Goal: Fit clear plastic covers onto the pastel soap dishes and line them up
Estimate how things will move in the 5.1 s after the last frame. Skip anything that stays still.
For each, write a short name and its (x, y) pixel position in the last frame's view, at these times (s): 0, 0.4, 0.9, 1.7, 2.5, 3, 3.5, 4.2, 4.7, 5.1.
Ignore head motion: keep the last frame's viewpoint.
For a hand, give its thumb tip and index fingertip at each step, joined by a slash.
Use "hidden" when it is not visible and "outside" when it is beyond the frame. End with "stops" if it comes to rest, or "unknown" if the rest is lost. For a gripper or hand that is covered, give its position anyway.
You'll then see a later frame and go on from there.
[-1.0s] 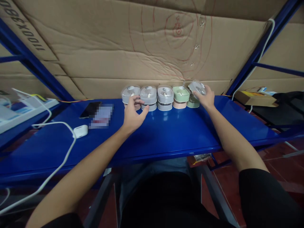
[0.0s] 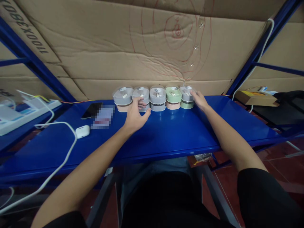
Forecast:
grey soap dish: (187, 94) (187, 95) (196, 86) (164, 121) (164, 121) (153, 113) (164, 124) (169, 124) stops
clear plastic cover: (187, 92) (187, 92) (196, 84) (164, 118) (184, 113) (182, 115) (184, 111) (168, 119) stops
left hand: (150, 110)/(144, 100) (150, 110)/(145, 100) (150, 110)/(145, 100) (166, 132)/(161, 108) (163, 127)/(164, 123) (155, 119)/(150, 118) (162, 136)/(163, 118) (166, 135)/(161, 107) (166, 135)/(162, 110) (166, 135)/(163, 111)
right hand: (190, 90)/(191, 91) (180, 107)/(187, 87) (195, 91)/(201, 80) (165, 135)/(157, 110) (180, 120)/(178, 108) (182, 123)/(179, 111) (179, 119)/(178, 107) (168, 130)/(161, 111) (165, 131)/(162, 115) (166, 131)/(163, 115)

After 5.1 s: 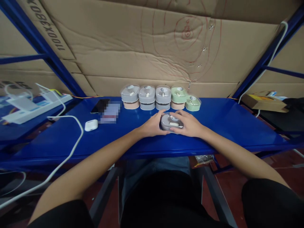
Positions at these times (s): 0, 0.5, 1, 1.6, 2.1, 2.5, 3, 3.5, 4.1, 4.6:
grey soap dish: (171, 123) (173, 124) (223, 109) (203, 100) stops
green soap dish: (193, 104) (193, 104) (193, 104) (193, 104) (200, 119) (173, 125) (164, 113) (164, 116) (173, 124) (175, 123)
clear plastic cover: (172, 120) (174, 121) (223, 107) (203, 98) stops
clear plastic cover: (193, 101) (193, 101) (193, 101) (193, 101) (199, 117) (185, 108) (188, 112) (190, 112) (179, 115) (175, 121)
left hand: (170, 134)/(168, 110) (169, 133)/(168, 112) (168, 131)/(169, 115) (168, 130)/(168, 115) (170, 132)/(169, 115) (169, 139)/(172, 113) (162, 122)/(160, 120) (162, 126)/(161, 119) (170, 138)/(168, 109) (169, 133)/(165, 107)
right hand: (169, 130)/(167, 114) (173, 133)/(170, 113) (220, 105)/(227, 103) (198, 94)/(204, 88) (193, 119)/(199, 107) (178, 118)/(178, 97) (184, 120)/(184, 106) (185, 119)/(184, 107) (179, 128)/(171, 108) (175, 132)/(169, 115)

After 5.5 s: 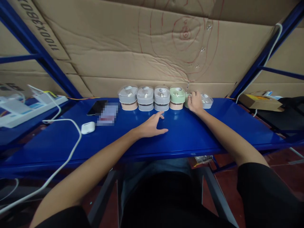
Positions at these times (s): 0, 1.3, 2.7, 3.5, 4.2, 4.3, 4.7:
green soap dish: (178, 95) (167, 122) (162, 115) (168, 119) (165, 119) (165, 119) (166, 117)
clear plastic cover: (178, 92) (167, 120) (186, 114) (170, 116) (165, 116) (165, 116) (167, 114)
left hand: (168, 130)/(165, 112) (169, 133)/(166, 112) (163, 122)/(160, 117) (168, 130)/(164, 109) (166, 130)/(159, 104) stops
right hand: (189, 96)/(188, 93) (166, 134)/(161, 112) (184, 123)/(180, 110) (170, 129)/(162, 110) (165, 128)/(157, 111) (165, 128)/(157, 111) (168, 125)/(160, 108)

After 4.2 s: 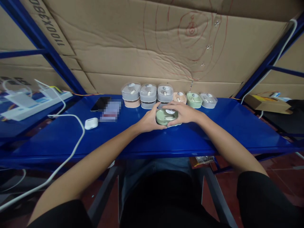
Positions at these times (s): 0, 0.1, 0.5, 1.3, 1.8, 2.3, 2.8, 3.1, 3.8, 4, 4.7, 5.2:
green soap dish: (167, 117) (167, 117) (170, 116) (172, 115) (173, 115) (171, 119) (188, 118) (213, 85) (214, 94) stops
peach soap dish: (180, 98) (180, 98) (180, 98) (180, 98) (180, 98) (180, 98) (180, 98) (180, 98) (180, 98) (178, 100) (173, 123) (174, 116)
clear plastic cover: (168, 115) (168, 115) (170, 113) (172, 112) (174, 113) (171, 116) (189, 115) (214, 83) (214, 92) stops
clear plastic cover: (180, 96) (180, 96) (180, 96) (180, 96) (180, 96) (180, 96) (180, 96) (180, 96) (180, 96) (178, 97) (172, 115) (188, 105)
left hand: (168, 129)/(162, 102) (168, 129)/(162, 102) (169, 127)/(161, 103) (168, 127)/(163, 105) (167, 125)/(163, 104) (165, 128)/(163, 106) (163, 123)/(163, 109) (163, 123)/(163, 110) (163, 123)/(163, 114) (163, 124)/(163, 112) (165, 133)/(168, 106) (166, 124)/(167, 119)
right hand: (167, 127)/(159, 109) (167, 126)/(159, 109) (170, 123)/(163, 107) (170, 122)/(165, 106) (174, 122)/(167, 105) (171, 130)/(163, 109) (188, 130)/(186, 108) (208, 90)/(218, 82) (189, 95)/(194, 84) (173, 110)/(176, 96) (171, 128)/(164, 105) (183, 112)/(183, 100)

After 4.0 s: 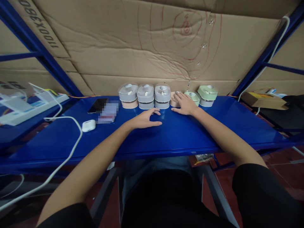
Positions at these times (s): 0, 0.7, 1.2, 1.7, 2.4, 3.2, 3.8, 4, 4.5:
peach soap dish: (175, 99) (168, 123) (170, 116) (160, 109) (171, 122) (169, 119) (191, 91) (190, 91) (194, 92)
clear plastic cover: (175, 97) (168, 115) (185, 104) (185, 105) (171, 117) (168, 116) (191, 88) (190, 89) (194, 90)
left hand: (161, 124)/(161, 112) (163, 133)/(166, 106) (164, 123)/(165, 118) (156, 116)/(155, 114) (167, 134)/(165, 104) (163, 129)/(161, 107) (163, 120)/(162, 106) (163, 120)/(162, 107) (159, 113)/(158, 107)
right hand: (171, 110)/(173, 96) (168, 127)/(161, 105) (180, 111)/(180, 100) (179, 112)/(179, 102) (171, 133)/(159, 114) (172, 130)/(163, 110) (185, 91)/(195, 87) (183, 91)/(194, 88) (162, 107)/(157, 89)

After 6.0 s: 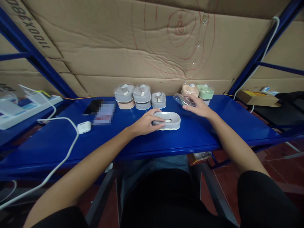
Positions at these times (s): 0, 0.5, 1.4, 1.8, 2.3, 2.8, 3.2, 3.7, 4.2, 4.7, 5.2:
grey soap dish: (166, 120) (149, 106) (168, 121) (169, 123) (169, 121) (166, 121) (174, 116) (176, 104) (174, 101) (173, 98) (173, 98)
grey soap dish: (159, 101) (159, 101) (159, 101) (159, 101) (159, 101) (159, 101) (159, 101) (159, 101) (159, 101) (164, 118) (164, 123)
clear plastic cover: (183, 100) (181, 109) (176, 107) (175, 109) (170, 117) (167, 119) (174, 113) (176, 101) (174, 99) (173, 96) (173, 96)
clear plastic cover: (159, 98) (159, 98) (159, 98) (159, 98) (159, 98) (159, 98) (159, 98) (159, 98) (159, 98) (165, 114) (183, 102)
left hand: (164, 125)/(166, 123) (149, 106)/(146, 109) (165, 132)/(166, 109) (164, 133)/(167, 109) (165, 133)/(163, 105) (166, 134)/(162, 104) (160, 120)/(159, 108) (160, 121)/(160, 110) (160, 120)/(159, 110) (157, 111)/(153, 99) (163, 136)/(168, 120)
right hand: (182, 107)/(182, 97) (180, 116)/(178, 105) (173, 118)/(171, 100) (172, 120)/(169, 103) (170, 129)/(163, 111) (167, 130)/(160, 113) (169, 122)/(176, 105) (177, 110)/(182, 102) (165, 106)/(164, 98) (156, 117)/(164, 105) (177, 110)/(176, 97)

